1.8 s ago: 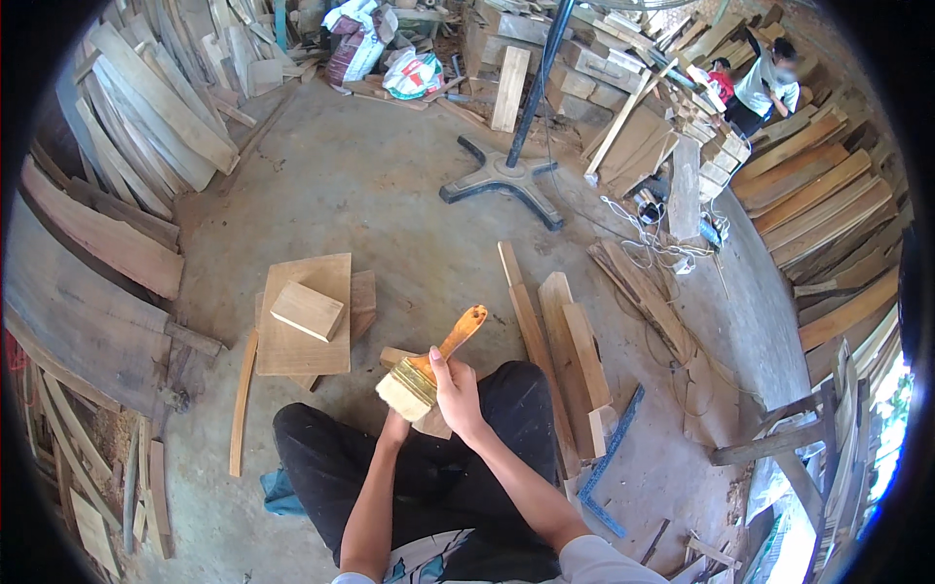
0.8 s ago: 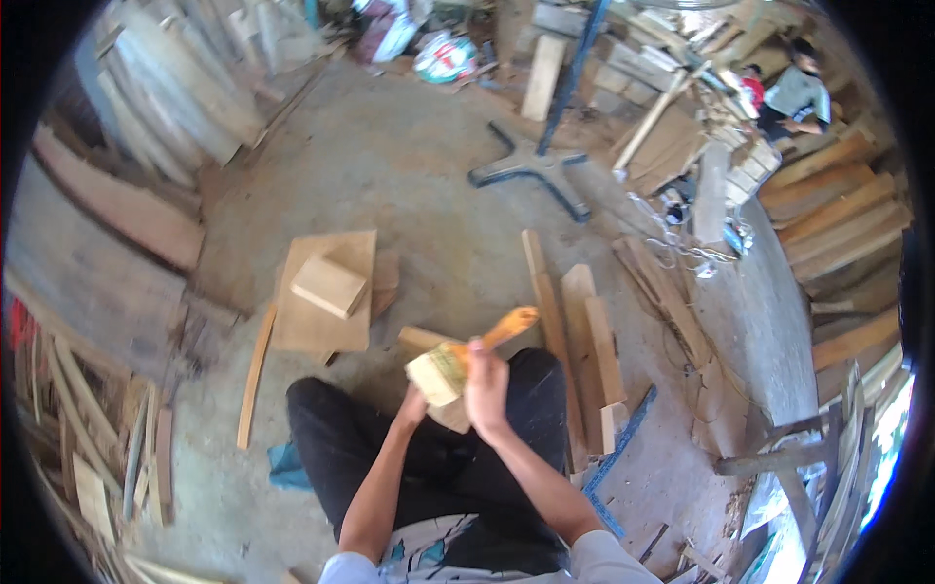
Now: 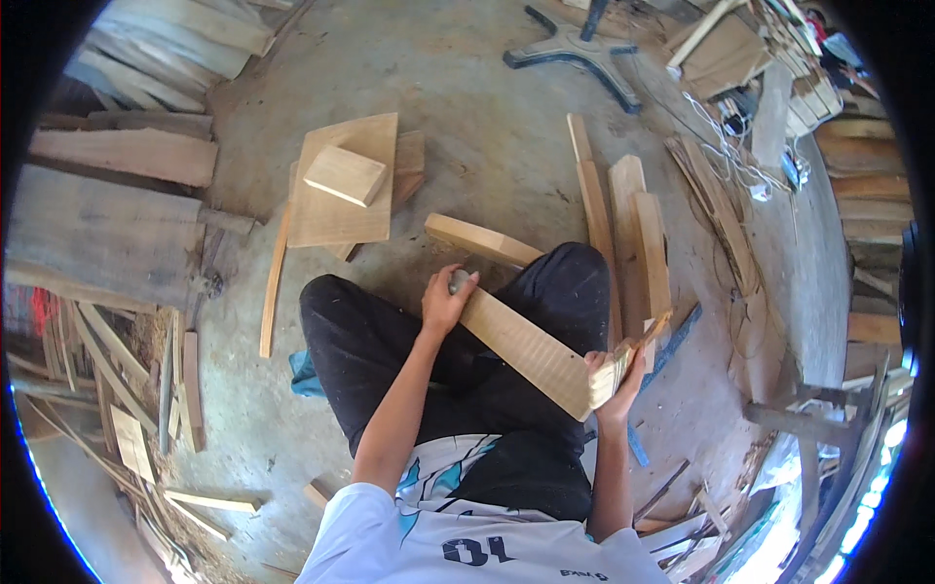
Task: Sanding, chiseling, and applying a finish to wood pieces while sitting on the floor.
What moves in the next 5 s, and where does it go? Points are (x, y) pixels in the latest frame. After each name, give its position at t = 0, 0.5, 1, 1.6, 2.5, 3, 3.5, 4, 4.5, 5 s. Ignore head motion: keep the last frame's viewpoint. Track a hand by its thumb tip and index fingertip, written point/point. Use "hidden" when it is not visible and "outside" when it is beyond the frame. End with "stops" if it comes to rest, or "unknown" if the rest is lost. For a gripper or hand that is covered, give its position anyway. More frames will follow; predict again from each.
paintbrush with orange handle: (625, 359) (619, 365) (604, 330) (587, 325) (593, 316) (589, 314) (596, 313) (590, 313) (599, 309) (530, 362)
flat wooden plank: (526, 346) (471, 387) (462, 389) (451, 390) (449, 384) (425, 383) (452, 380) (452, 386) (452, 373) (434, 383)
round gray sandpaper disc: (459, 280) (351, 359) (445, 369) (376, 379) (386, 379) (476, 383) (525, 392) (357, 386) (535, 391) (366, 416)
left hand: (476, 280)/(462, 268) (375, 354)/(354, 330) (467, 367)/(443, 331) (409, 378)/(384, 339) (421, 378)/(386, 340) (502, 393)/(486, 349) (546, 402)/(523, 351) (395, 385)/(358, 342) (560, 407)/(545, 343) (421, 400)/(374, 356)
right hand: (638, 354)/(618, 349) (643, 347)/(611, 348) (623, 325)/(603, 310) (605, 320)/(590, 310) (610, 312)/(591, 302) (610, 311)/(596, 299) (609, 309)/(592, 301) (608, 311)/(590, 299) (613, 308)/(602, 298) (520, 369)/(517, 362)

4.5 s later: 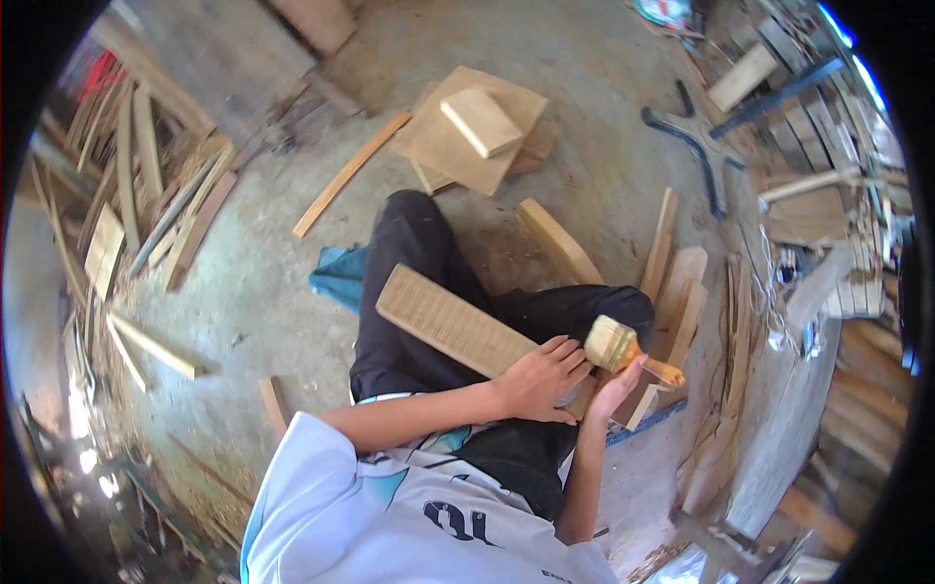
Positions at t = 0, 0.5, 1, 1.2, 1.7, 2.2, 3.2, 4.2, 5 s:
paintbrush with orange handle: (631, 355) (579, 364) (575, 359) (576, 351) (571, 328) (546, 323) (537, 314) (478, 311) (478, 309)
flat wooden plank: (485, 342) (489, 339) (489, 348) (499, 353) (518, 347) (504, 336) (504, 336) (525, 349) (518, 351)
round gray sandpaper disc: (565, 391) (426, 333) (433, 335) (432, 336) (455, 320) hidden hidden (370, 333) (370, 333)
left hand: (573, 417)/(590, 356) (469, 349)/(453, 285) (466, 332)/(455, 285) (460, 333)/(449, 287) (473, 320)/(466, 279) (379, 276)/(366, 251) (458, 303)/(466, 262) (493, 334)/(493, 323) (498, 331)/(499, 317)
right hand: (646, 359)/(635, 349) (570, 366)/(564, 359) (567, 362)/(566, 353) (563, 360)/(563, 356) (562, 330)/(567, 319) (542, 324)/(532, 316) (527, 320)/(517, 316) (568, 324)/(549, 286) (580, 324)/(536, 297)

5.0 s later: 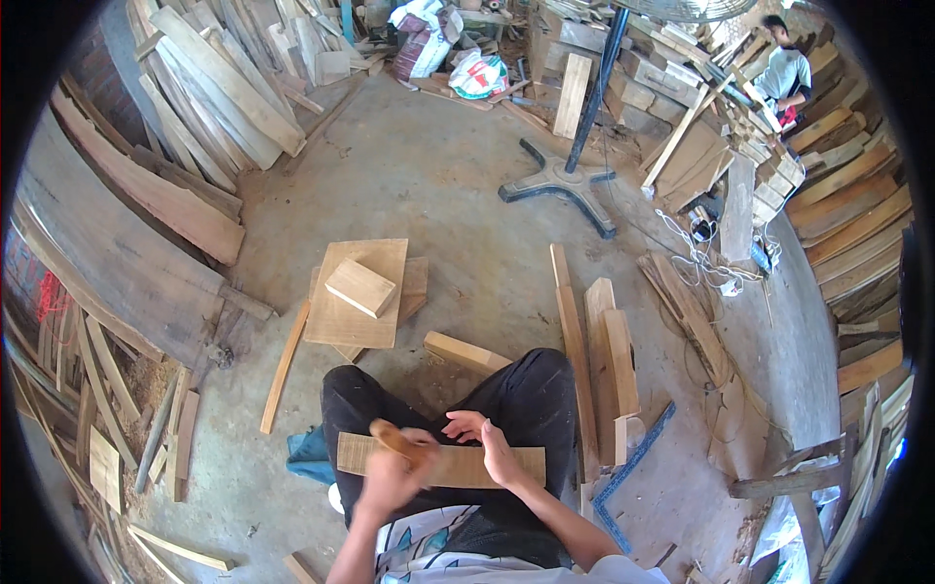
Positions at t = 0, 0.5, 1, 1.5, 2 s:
paintbrush with orange handle: (405, 448) (434, 452) (325, 439) (413, 449) (417, 447)
left hand: (429, 458)/(425, 447) (443, 451)/(441, 439) (339, 426)/(335, 421) (435, 450)/(433, 440) (424, 444)/(424, 437)

